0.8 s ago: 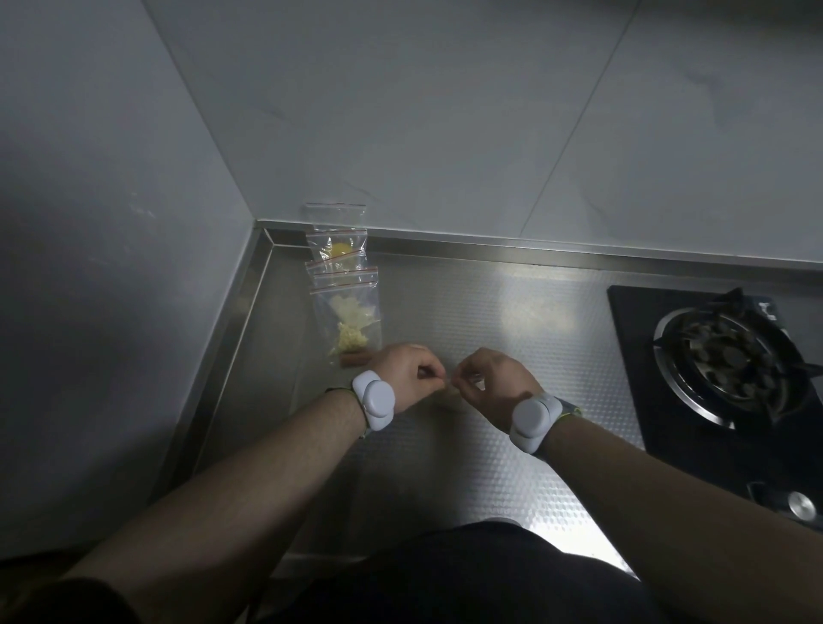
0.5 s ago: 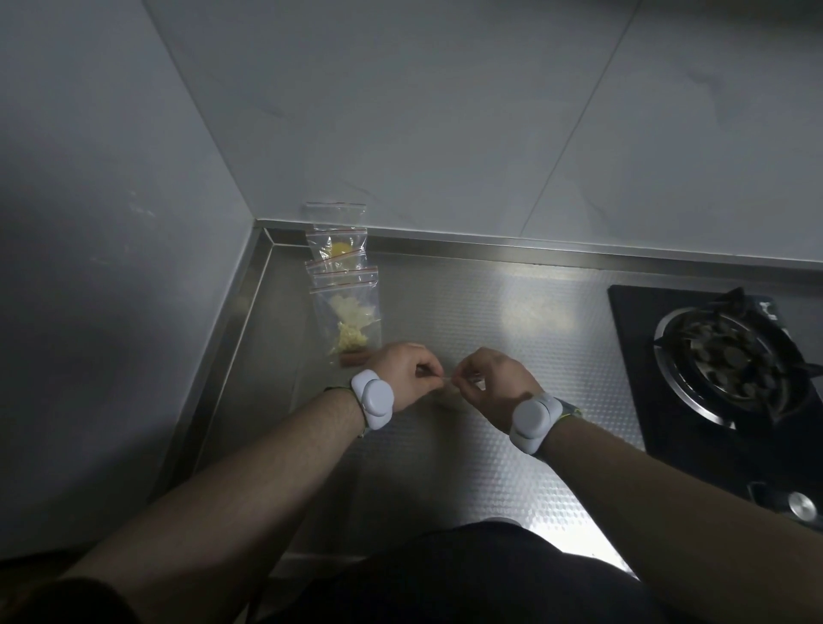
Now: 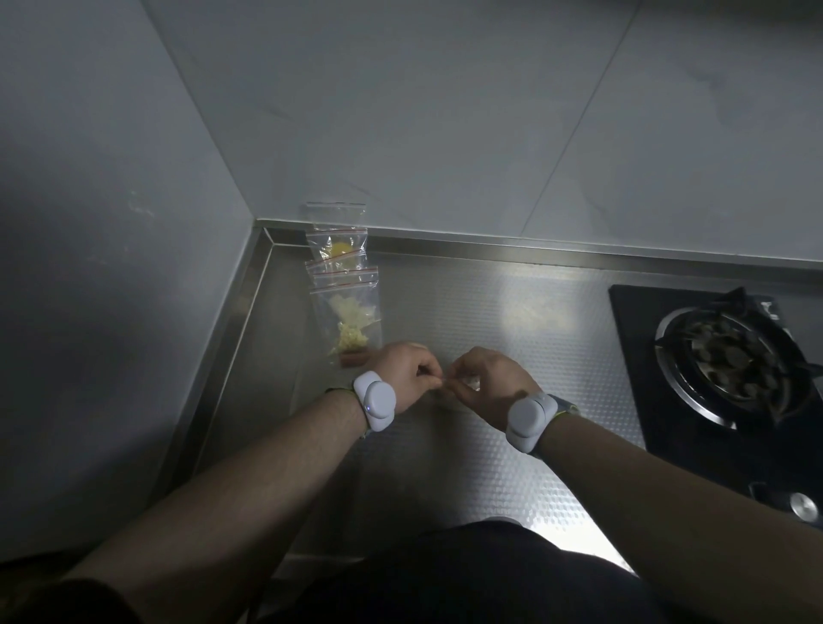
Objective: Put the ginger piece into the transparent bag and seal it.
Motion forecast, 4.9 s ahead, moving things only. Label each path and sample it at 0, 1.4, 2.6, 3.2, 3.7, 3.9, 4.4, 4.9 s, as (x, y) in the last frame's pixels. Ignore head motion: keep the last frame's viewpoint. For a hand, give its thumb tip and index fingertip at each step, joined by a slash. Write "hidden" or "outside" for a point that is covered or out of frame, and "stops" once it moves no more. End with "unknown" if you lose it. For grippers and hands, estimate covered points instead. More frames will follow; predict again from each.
transparent zip bag with ginger piece: (447, 395) (451, 396) (451, 393) (420, 387) (382, 378) (368, 361) (356, 350) (354, 346)
left hand: (440, 381)/(438, 380) (424, 378)/(422, 377) (441, 370)/(437, 371) (405, 366)/(385, 369) (373, 333)/(355, 340) (358, 321)/(339, 331) (345, 314)/(332, 324) (345, 308)/(329, 317)
right hand: (445, 384)/(450, 379) (471, 379)/(473, 383) (466, 369)/(470, 370) (441, 360)/(446, 362) (417, 341)/(417, 342) (428, 333)/(419, 330) (427, 334)/(412, 332) (428, 338)/(413, 336)

